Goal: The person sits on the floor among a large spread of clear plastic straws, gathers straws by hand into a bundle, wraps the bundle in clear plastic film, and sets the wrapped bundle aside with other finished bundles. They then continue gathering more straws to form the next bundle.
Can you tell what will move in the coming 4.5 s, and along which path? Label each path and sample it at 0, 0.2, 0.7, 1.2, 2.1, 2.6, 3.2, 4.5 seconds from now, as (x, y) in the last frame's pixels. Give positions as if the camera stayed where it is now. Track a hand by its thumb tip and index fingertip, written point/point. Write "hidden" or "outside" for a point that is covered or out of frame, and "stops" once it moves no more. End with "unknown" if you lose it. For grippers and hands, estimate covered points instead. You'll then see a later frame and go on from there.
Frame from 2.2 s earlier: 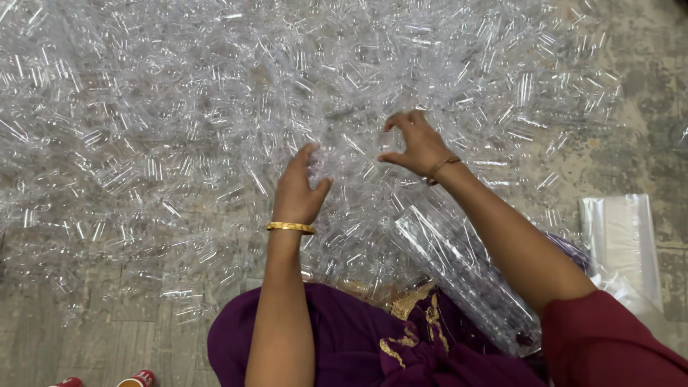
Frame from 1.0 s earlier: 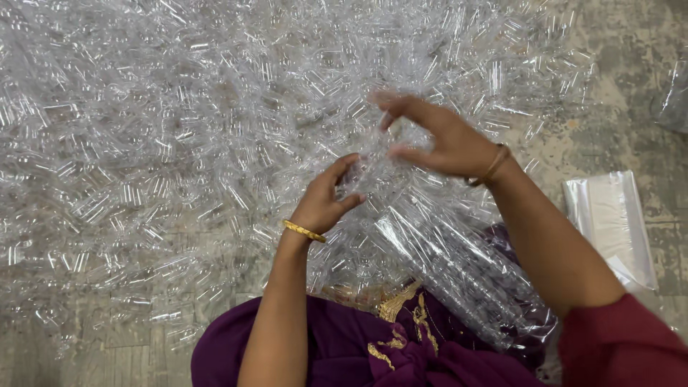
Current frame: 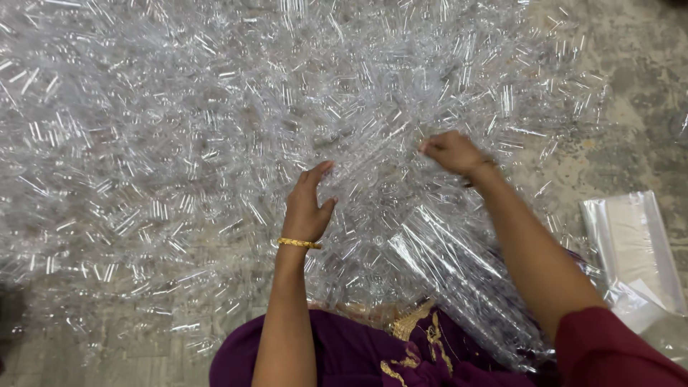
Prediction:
long bundle of clear plastic pieces: (368, 154) (367, 155) (385, 160) (396, 177) (362, 137) (391, 147) (409, 152) (648, 384)
left hand: (335, 201)/(330, 162) (333, 202)/(326, 163) (327, 209)/(329, 170) (349, 226)/(349, 186) (373, 217)/(349, 178) (383, 224)/(361, 192) (389, 234)/(368, 200) (616, 355)/(617, 334)
right hand: (419, 145)/(415, 145) (392, 154)/(403, 142) (449, 148)/(443, 123) (454, 160)/(439, 126) (370, 262)/(373, 209) (390, 243)/(383, 219) (429, 204)/(432, 180) outside

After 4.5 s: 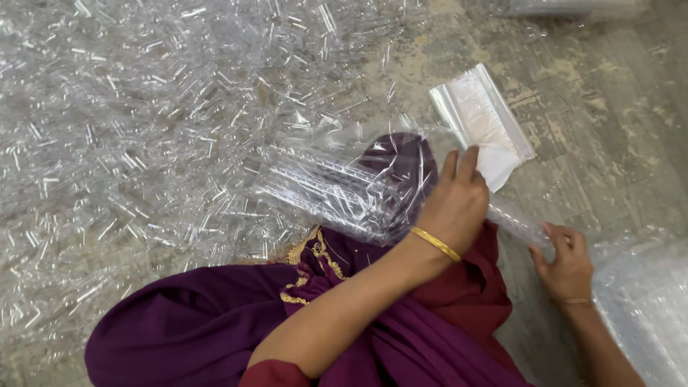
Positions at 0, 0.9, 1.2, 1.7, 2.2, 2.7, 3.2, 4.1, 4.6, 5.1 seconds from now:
long bundle of clear plastic pieces: hidden hidden hidden (222, 188) (223, 177) (202, 160) (213, 153) (203, 150) (198, 154) (227, 150)
clear plastic bag filled with bundles: (349, 191) (373, 188) (345, 185) stops
left hand: (468, 204)/(467, 187) (361, 166)/(360, 142) (200, 186)/(202, 179) (241, 188)/(208, 177) (242, 183)/(212, 165) (224, 175)/(194, 164) (239, 181)/(206, 162) (222, 193)/(194, 173) (213, 192)/(181, 174) (229, 194)/(208, 163)
right hand: (532, 246)/(545, 223) (521, 144)/(519, 139) (404, 110)/(401, 94) (274, 148)/(276, 147) (269, 120)/(272, 107) (225, 128)/(219, 114) (249, 118)/(240, 102) (216, 114)/(205, 106) (231, 145)/(227, 124) (253, 121)/(242, 103)

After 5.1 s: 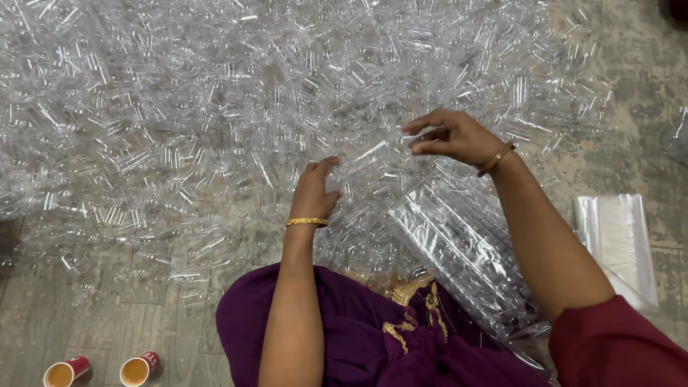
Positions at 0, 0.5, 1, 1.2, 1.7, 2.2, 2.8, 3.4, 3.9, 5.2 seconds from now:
long bundle of clear plastic pieces: (365, 159) (351, 155) (347, 144) (350, 145) (340, 128) (370, 151) (422, 139) (672, 311) (600, 352) hidden
clear plastic bag filled with bundles: (468, 256) (468, 256) (468, 256) (468, 256) (468, 256) (468, 256) (468, 256) (463, 250) (468, 250) (490, 257)
left hand: (339, 195)/(337, 159) (322, 193)/(319, 161) (317, 190)/(310, 158) (313, 195)/(309, 162) (314, 190)/(300, 156) (321, 204)/(316, 168) (380, 218)/(374, 177) (592, 329)/(595, 317) (596, 289)/(608, 271) (538, 333)/(543, 315)
right hand: (414, 148)/(407, 126) (432, 128)/(428, 123) (369, 168)/(369, 143) (404, 123)/(414, 99) (378, 208)/(374, 178) (441, 123)/(430, 96) (399, 220)/(415, 168) (649, 347)/outside outside/(636, 374) (663, 280)/(662, 277)

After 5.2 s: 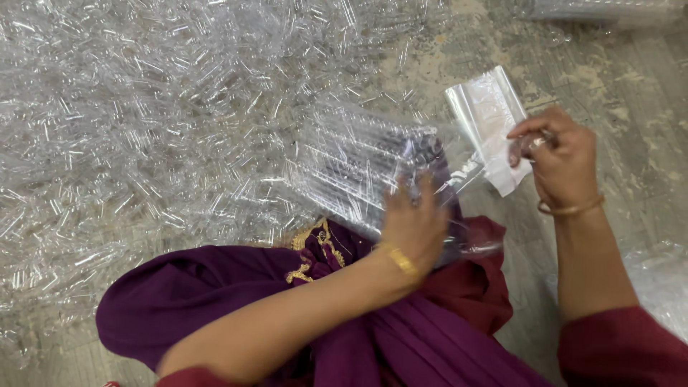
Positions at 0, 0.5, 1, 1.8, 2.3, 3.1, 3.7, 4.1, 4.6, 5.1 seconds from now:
clear plastic bag filled with bundles: (371, 177) (385, 96) outside (516, 242) (659, 354) (670, 343) (670, 343) (670, 343) (670, 343) hidden
empty clear plastic bag: hidden hidden hidden hidden hidden hidden (485, 128) (483, 130) (424, 133) (364, 180)
left hand: (435, 227)/(437, 209) (313, 158)/(278, 113) outside (479, 238)/(482, 205) (462, 178)/(478, 165) (425, 163)/(416, 155) (430, 162)/(424, 159) (432, 164)/(429, 162) (398, 151)/(390, 148) (286, 194)/(297, 190)
right hand: (518, 135)/(513, 133) (588, 99)/(602, 45) outside (529, 296)/(544, 306) outside/(627, 376) (633, 300)/(624, 308) (472, 147)/(484, 129) (467, 161)/(467, 161) (406, 175)/(405, 171) (422, 153)/(440, 131)

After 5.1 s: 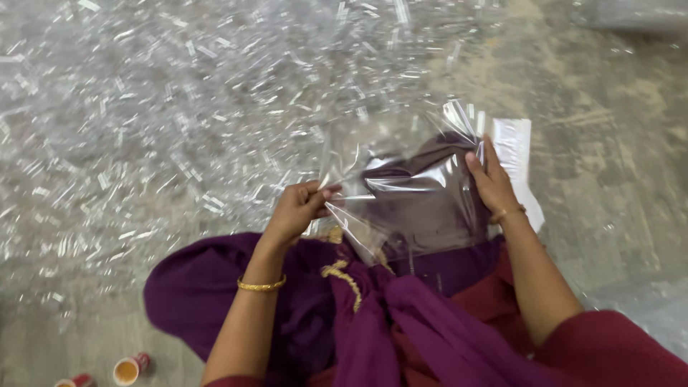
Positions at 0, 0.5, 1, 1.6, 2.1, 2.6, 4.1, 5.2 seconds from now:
empty clear plastic bag: (403, 183) (356, 172) (337, 172) (334, 119) (304, 141) (288, 122) (256, 181) (260, 162)
left hand: (325, 190)/(335, 187) (268, 177)/(276, 168) (266, 169)/(265, 169) (224, 165)/(205, 140) (216, 179)/(211, 139) (228, 192)/(215, 160) (267, 155)/(265, 145) (279, 176)/(267, 137)
right hand: (465, 159)/(484, 137) (438, 133)/(441, 129) (412, 171)/(414, 140) (495, 204)/(498, 206) (481, 123)/(491, 123) (345, 144)/(348, 126) (300, 151)/(307, 158) (321, 167)/(307, 155)

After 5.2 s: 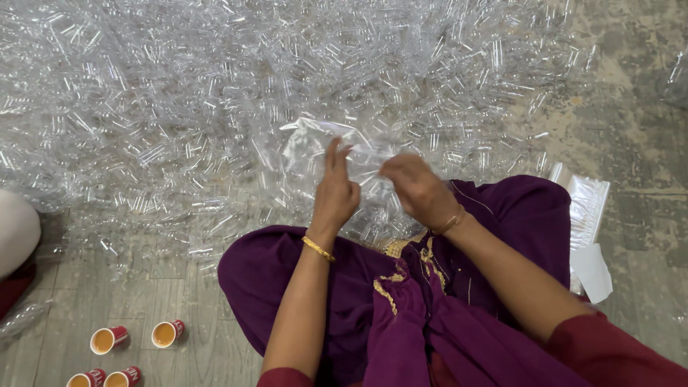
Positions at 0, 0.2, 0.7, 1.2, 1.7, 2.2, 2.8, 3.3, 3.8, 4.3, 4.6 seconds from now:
empty clear plastic bag: (328, 167) (330, 166) (475, 197) (415, 228) (387, 313) (390, 286) (375, 292) (374, 288) (362, 278) (351, 290) (351, 289)
small bunch of clear plastic pieces: hidden hidden hidden hidden hidden (207, 151) (243, 153) (196, 169) (243, 172) (283, 154) (304, 140)
left hand: (349, 183)/(349, 145) (390, 205)/(402, 162) (509, 280)/(526, 261) (309, 114)/(309, 121) (292, 150)/(286, 127) (219, 150)/(197, 135) (254, 162)/(237, 145) (207, 167)/(188, 155) (265, 172)/(241, 163) (295, 170)/(294, 147) (313, 152)/(308, 130)
right hand: (392, 184)/(385, 170) (371, 180)/(361, 162) (376, 120)/(399, 80) (345, 260)/(310, 232) (365, 376)/(341, 368) (471, 162)/(470, 154) (386, 217)/(386, 174) (386, 213)/(383, 172) (351, 226)/(346, 185) (366, 214)/(367, 172) (394, 191)/(392, 175)

